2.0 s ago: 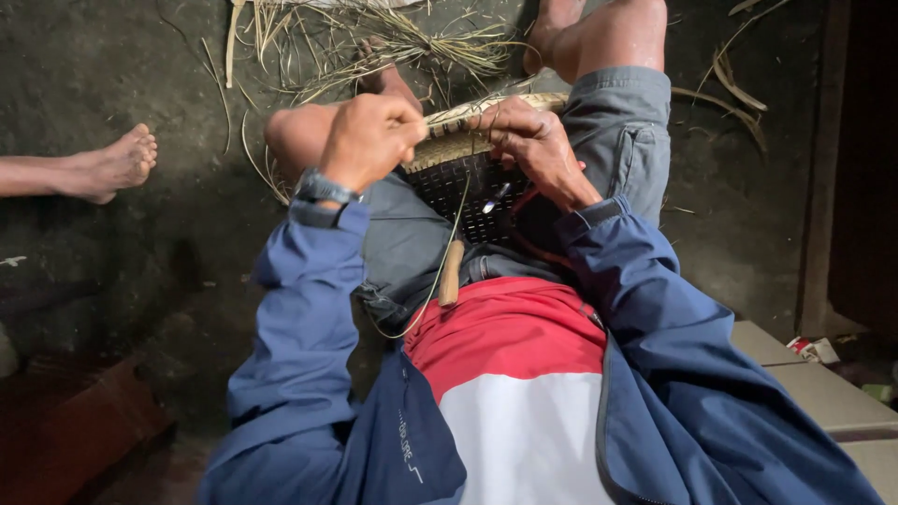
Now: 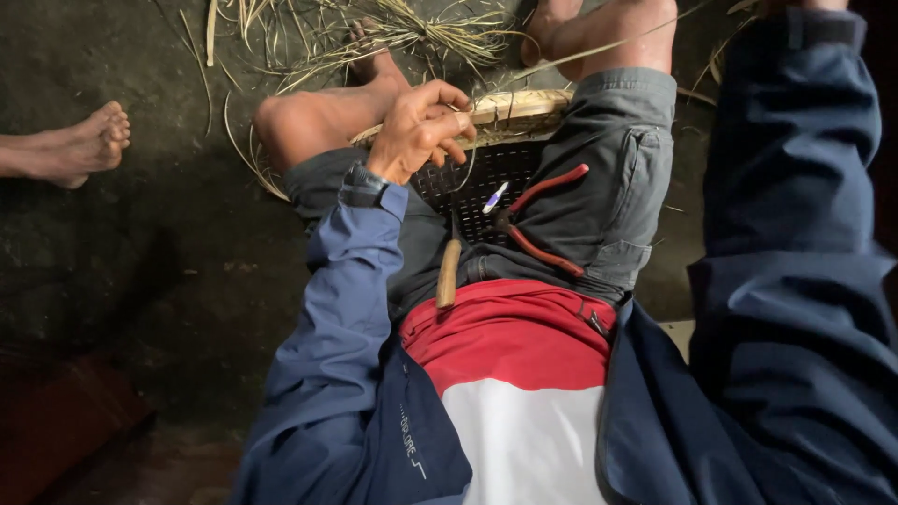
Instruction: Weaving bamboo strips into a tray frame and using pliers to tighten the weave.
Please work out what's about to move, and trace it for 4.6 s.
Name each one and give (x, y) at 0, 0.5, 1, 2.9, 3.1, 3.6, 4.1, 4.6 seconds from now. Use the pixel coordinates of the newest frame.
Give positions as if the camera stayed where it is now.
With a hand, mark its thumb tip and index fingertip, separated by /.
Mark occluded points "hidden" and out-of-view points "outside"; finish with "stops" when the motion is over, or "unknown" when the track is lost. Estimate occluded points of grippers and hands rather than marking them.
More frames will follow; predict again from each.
round woven bamboo tray: (480, 116) (472, 117) (464, 122) (462, 118) (460, 121) stops
long thin bamboo binding strip: (568, 59) (479, 151) (474, 118) (487, 144) (453, 127) (488, 141) (455, 178) (427, 134)
left hand: (466, 119)/(469, 111) (446, 133)/(455, 92) (482, 132)/(454, 107) (459, 135)/(445, 98) (459, 125)/(448, 101) (447, 120)/(449, 112) (451, 121)/(453, 113) (453, 124)/(454, 111)

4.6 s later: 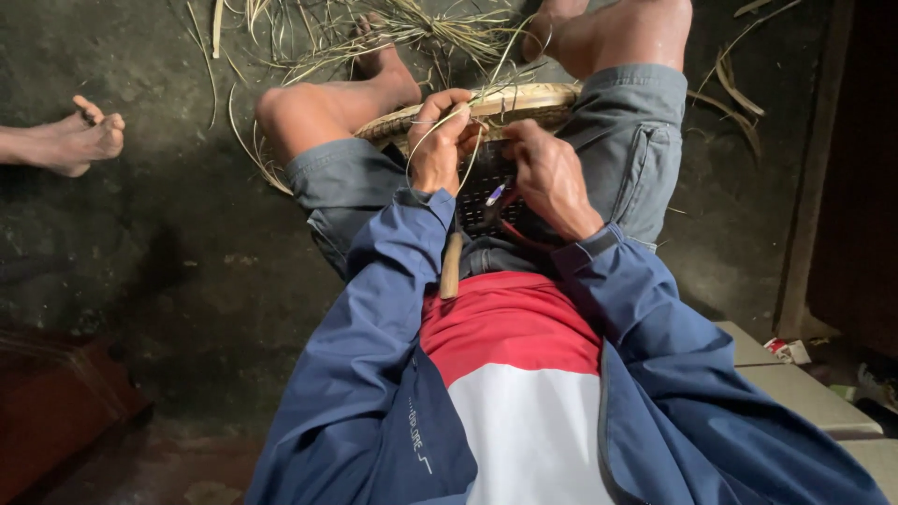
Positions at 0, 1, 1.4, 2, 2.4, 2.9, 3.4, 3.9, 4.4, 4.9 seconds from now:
round woven bamboo tray: (480, 109) (479, 110) (480, 108) (482, 108) (481, 105) (480, 104) (481, 104) (475, 103) (468, 90) (459, 96)
long thin bamboo binding strip: (442, 118) (471, 152) (478, 168) (481, 169) (487, 168) (492, 167) (489, 166) (488, 161) (477, 142) (478, 150)
left hand: (468, 109)/(469, 96) (465, 108)/(468, 98) (465, 109)/(465, 95) (463, 108)/(463, 95) (465, 107)/(467, 95) (464, 103)/(465, 93) (462, 106)/(464, 97) (460, 104)/(463, 91) (441, 102)/(451, 98) (439, 103)/(448, 100)
right hand: (527, 158)/(504, 132) (487, 146)/(490, 135) (493, 146)/(491, 147) (501, 148)/(489, 151) (499, 145)/(496, 143) (483, 123)/(494, 137) (483, 134)/(480, 134) (494, 137)/(504, 134) (471, 135)/(471, 134) (518, 69)/(512, 56)

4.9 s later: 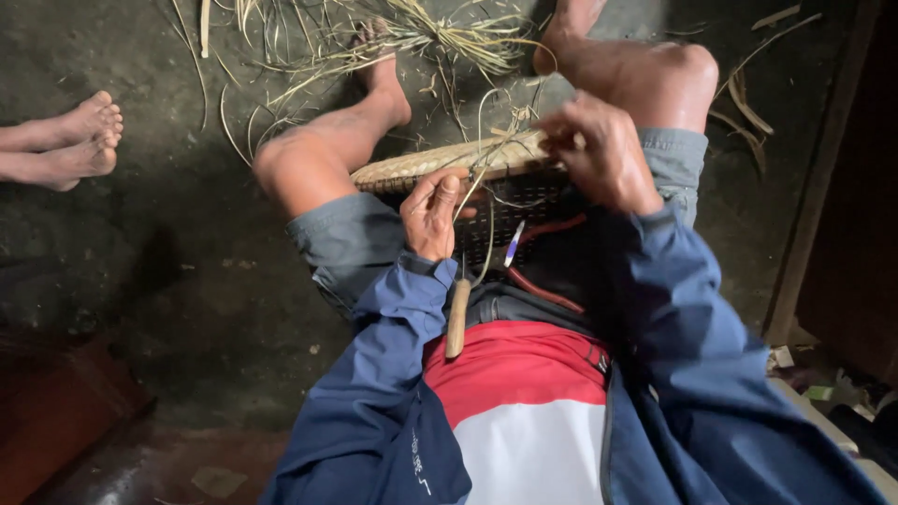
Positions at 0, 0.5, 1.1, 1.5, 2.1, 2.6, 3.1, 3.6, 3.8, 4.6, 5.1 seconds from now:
round woven bamboo tray: (471, 161) (471, 159) (475, 160) (472, 157) (473, 154) (488, 155) stops
left hand: (452, 179)/(461, 170) (455, 175)/(465, 168) (481, 191)/(472, 179) (441, 136)/(443, 134) (435, 134)/(439, 137) (442, 180)/(450, 161) (459, 188)/(446, 165) (474, 180)/(465, 170) (459, 182)/(453, 156) (460, 184)/(458, 158) (482, 185)/(484, 153)
right hand: (537, 151)/(531, 137) (479, 138)/(489, 144) (505, 150)/(502, 141) (503, 149)/(504, 146) (518, 149)/(515, 139) (562, 179)/(549, 170) (554, 185)/(541, 177) (522, 200)/(524, 201) (497, 200)/(494, 193) (498, 184)/(499, 190) (492, 183)/(496, 195)

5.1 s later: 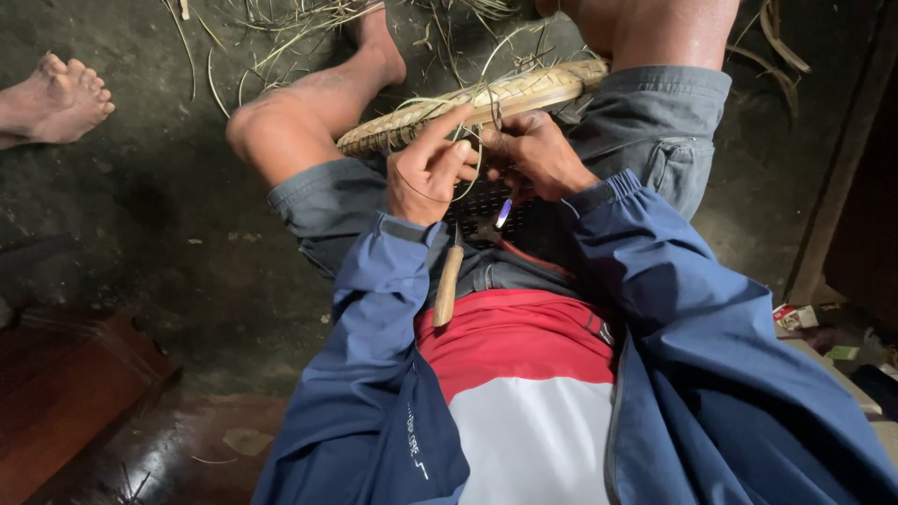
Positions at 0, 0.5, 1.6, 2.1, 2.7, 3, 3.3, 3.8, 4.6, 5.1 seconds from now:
round woven bamboo tray: (477, 107) (475, 103) (470, 113) (472, 129) (474, 125) (467, 120) (464, 124) (465, 126) (463, 124) (456, 119)
long thin bamboo binding strip: (474, 171) (476, 163) (472, 161) (491, 182) (473, 147) (451, 152) (451, 145) (475, 149) (455, 148) (447, 133)
left hand: (463, 140)/(463, 103) (465, 130)/(468, 101) (457, 130)/(465, 107) (474, 160)/(462, 118) (457, 141)/(456, 100) (443, 137)/(453, 103) (437, 129)/(452, 98) stops
right hand: (477, 138)/(483, 152) (478, 134)/(484, 147) (484, 153)/(479, 154) (563, 215)/(519, 192) (470, 175)/(473, 190) (464, 131)/(449, 140) (457, 164)/(465, 171) (439, 196)/(450, 202) (440, 168)/(448, 183) (455, 133)/(449, 156)

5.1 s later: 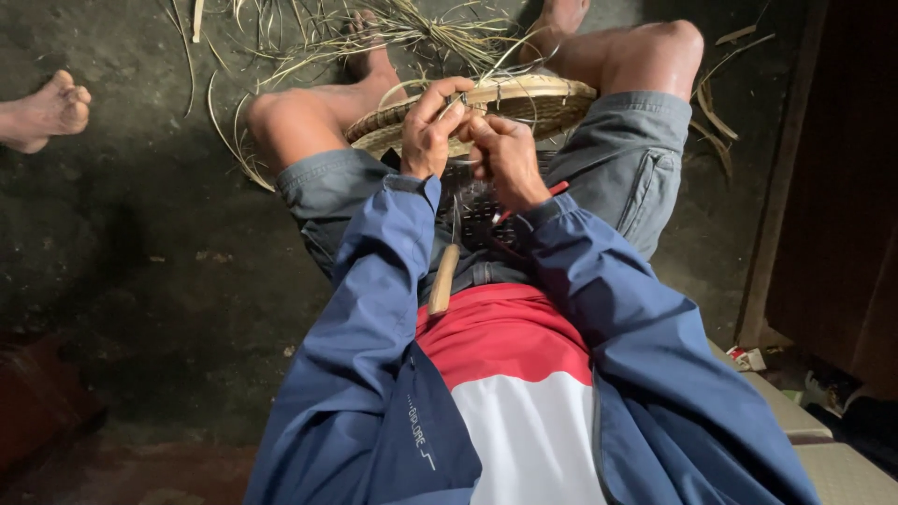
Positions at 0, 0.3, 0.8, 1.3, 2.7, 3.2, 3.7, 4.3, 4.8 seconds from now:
round woven bamboo tray: (477, 107) (482, 112) (488, 109) (481, 109) (492, 116) stops
long thin bamboo binding strip: (469, 116) (469, 138) (479, 123) (468, 127) (407, 210) (406, 238) (404, 239) (388, 252) (382, 253)
left hand: (461, 106)/(471, 86) (460, 98)/(471, 80) (462, 98)/(471, 78) (462, 106)/(471, 85) (490, 118)/(481, 101) (495, 117)/(485, 96) (487, 120)/(483, 96) (481, 115)/(483, 89) (484, 136)/(470, 131)
right hand: (474, 119)/(467, 139) (456, 173)/(462, 188) (452, 174)/(458, 182) (465, 134)/(462, 146) (476, 162)/(476, 161) (477, 158)/(477, 162) (481, 160)/(481, 164) (477, 171)/(478, 179) (542, 195)/(541, 187)

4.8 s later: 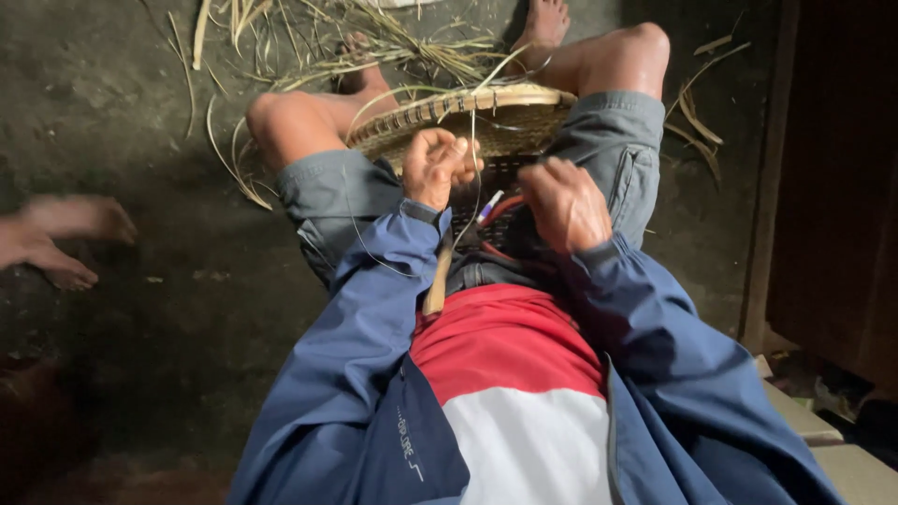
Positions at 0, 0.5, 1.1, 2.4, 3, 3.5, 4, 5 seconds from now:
long thin bamboo binding strip: (370, 255) (312, 156) (311, 137) (307, 152) (315, 150) stops
red-handled pliers: (498, 227) (530, 261) (577, 180) (458, 151) (454, 147) (461, 163) (457, 160) (524, 261)
left hand: (465, 138)/(452, 135) (480, 130)/(479, 129) (464, 119)/(467, 119) (458, 125)/(463, 127) (460, 130)/(464, 129) (459, 137)/(463, 136) (460, 141)/(464, 138) (469, 146)/(472, 143)
right hand: (522, 190)/(520, 183) (532, 260)/(542, 269) (582, 229)/(587, 213) (474, 195)/(477, 189) (479, 196)/(476, 183) (472, 207)/(471, 187) (474, 201)/(467, 182) (527, 275)/(527, 245)

